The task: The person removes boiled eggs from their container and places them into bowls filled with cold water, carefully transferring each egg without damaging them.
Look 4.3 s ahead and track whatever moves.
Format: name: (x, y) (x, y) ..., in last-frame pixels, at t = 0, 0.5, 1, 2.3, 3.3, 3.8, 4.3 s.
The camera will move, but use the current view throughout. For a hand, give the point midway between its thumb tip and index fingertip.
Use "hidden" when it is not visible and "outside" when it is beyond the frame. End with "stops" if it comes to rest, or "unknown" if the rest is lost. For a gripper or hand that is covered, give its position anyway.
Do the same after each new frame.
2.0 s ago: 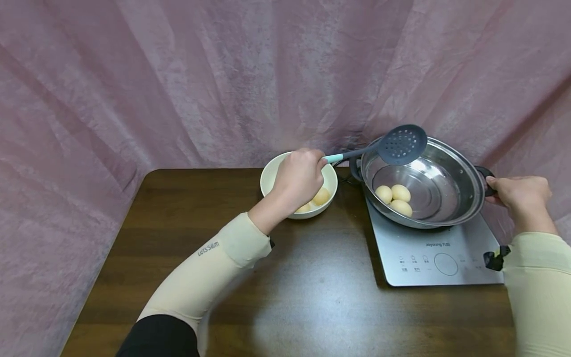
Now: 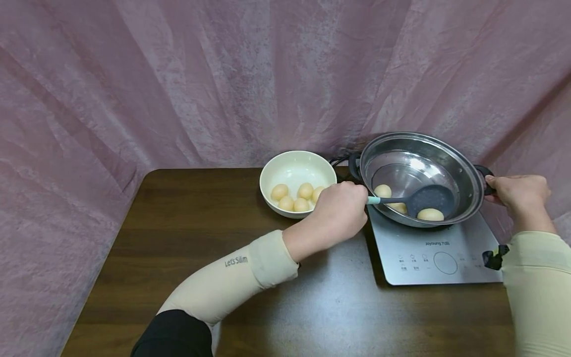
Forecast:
gray slotted spoon with mint handle: (403, 200) (398, 199) (395, 183) (365, 162) (327, 150) (308, 150) (286, 167)
pale boiled egg: (430, 215) (437, 211) (436, 190) (406, 163) (366, 147) (343, 144) (320, 160)
left hand: (353, 209) (350, 199) (343, 190) (314, 176) (276, 168) (257, 172) (243, 186)

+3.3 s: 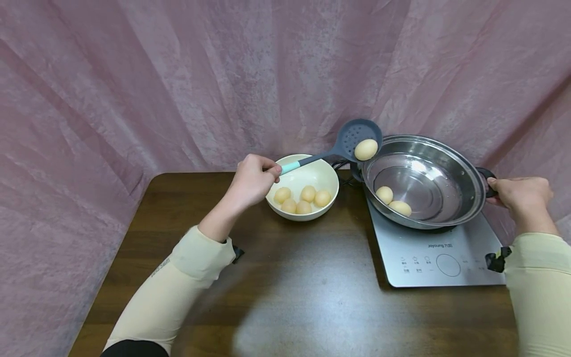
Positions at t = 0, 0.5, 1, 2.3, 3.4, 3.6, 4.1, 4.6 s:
gray slotted spoon with mint handle: (328, 153) (309, 153) (288, 169) (283, 175) (285, 167) (288, 163) (327, 149) (378, 167)
pale boiled egg: (366, 150) (343, 147) (321, 162) (308, 177) (323, 186) (323, 186) (323, 186) hidden
left hand: (278, 171) (260, 174) (246, 188) (246, 194) (246, 187) (249, 184) (280, 173) (324, 181)

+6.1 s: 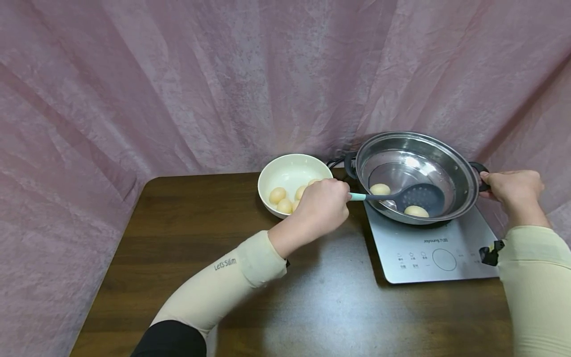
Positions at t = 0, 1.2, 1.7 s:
gray slotted spoon with mint handle: (393, 196) (387, 190) (381, 185)
pale boiled egg: (416, 212) (423, 197) (416, 189)
left hand: (339, 202) (336, 194) (328, 194)

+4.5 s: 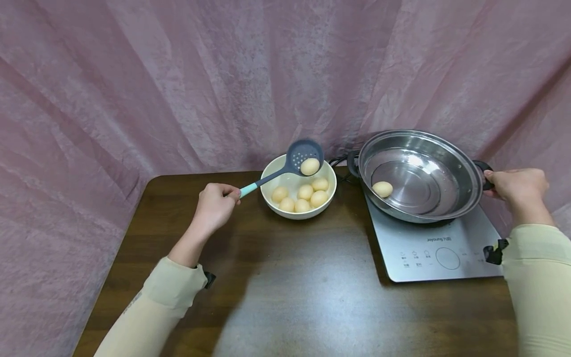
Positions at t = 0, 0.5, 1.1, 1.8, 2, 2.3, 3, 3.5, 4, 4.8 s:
gray slotted spoon with mint handle: (279, 173) (274, 180) (274, 182) (272, 174) (271, 170) (271, 169) (280, 156) (317, 145) (346, 153) (363, 169)
pale boiled egg: (310, 167) (304, 177) (300, 180) stops
left hand: (238, 193) (236, 199) (236, 200) (234, 193) (233, 191) (233, 190) (239, 185) (269, 175) (299, 173) (319, 183)

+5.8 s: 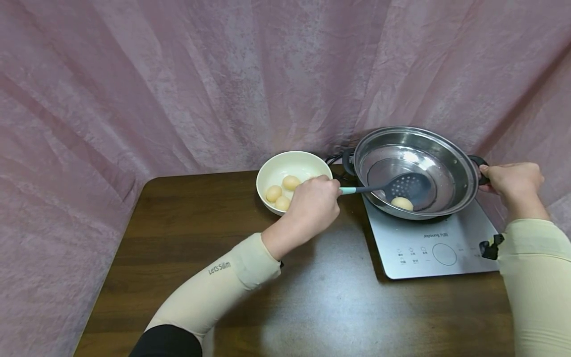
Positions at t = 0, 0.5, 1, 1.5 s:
pale boiled egg: (402, 204) (412, 207) (420, 205) (419, 189)

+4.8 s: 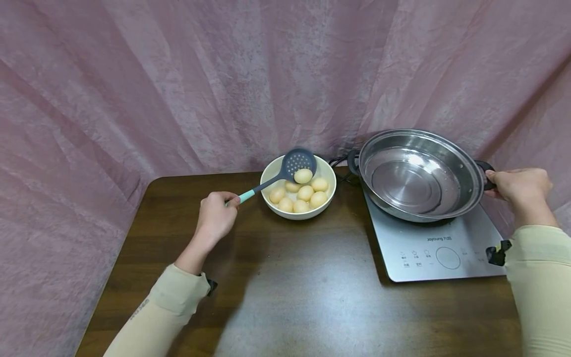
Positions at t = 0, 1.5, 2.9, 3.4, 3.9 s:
gray slotted spoon with mint handle: (276, 178) (268, 170) (216, 198) (221, 204) (223, 204)
left hand: (237, 199) (229, 194) (196, 231) (211, 237) (219, 246)

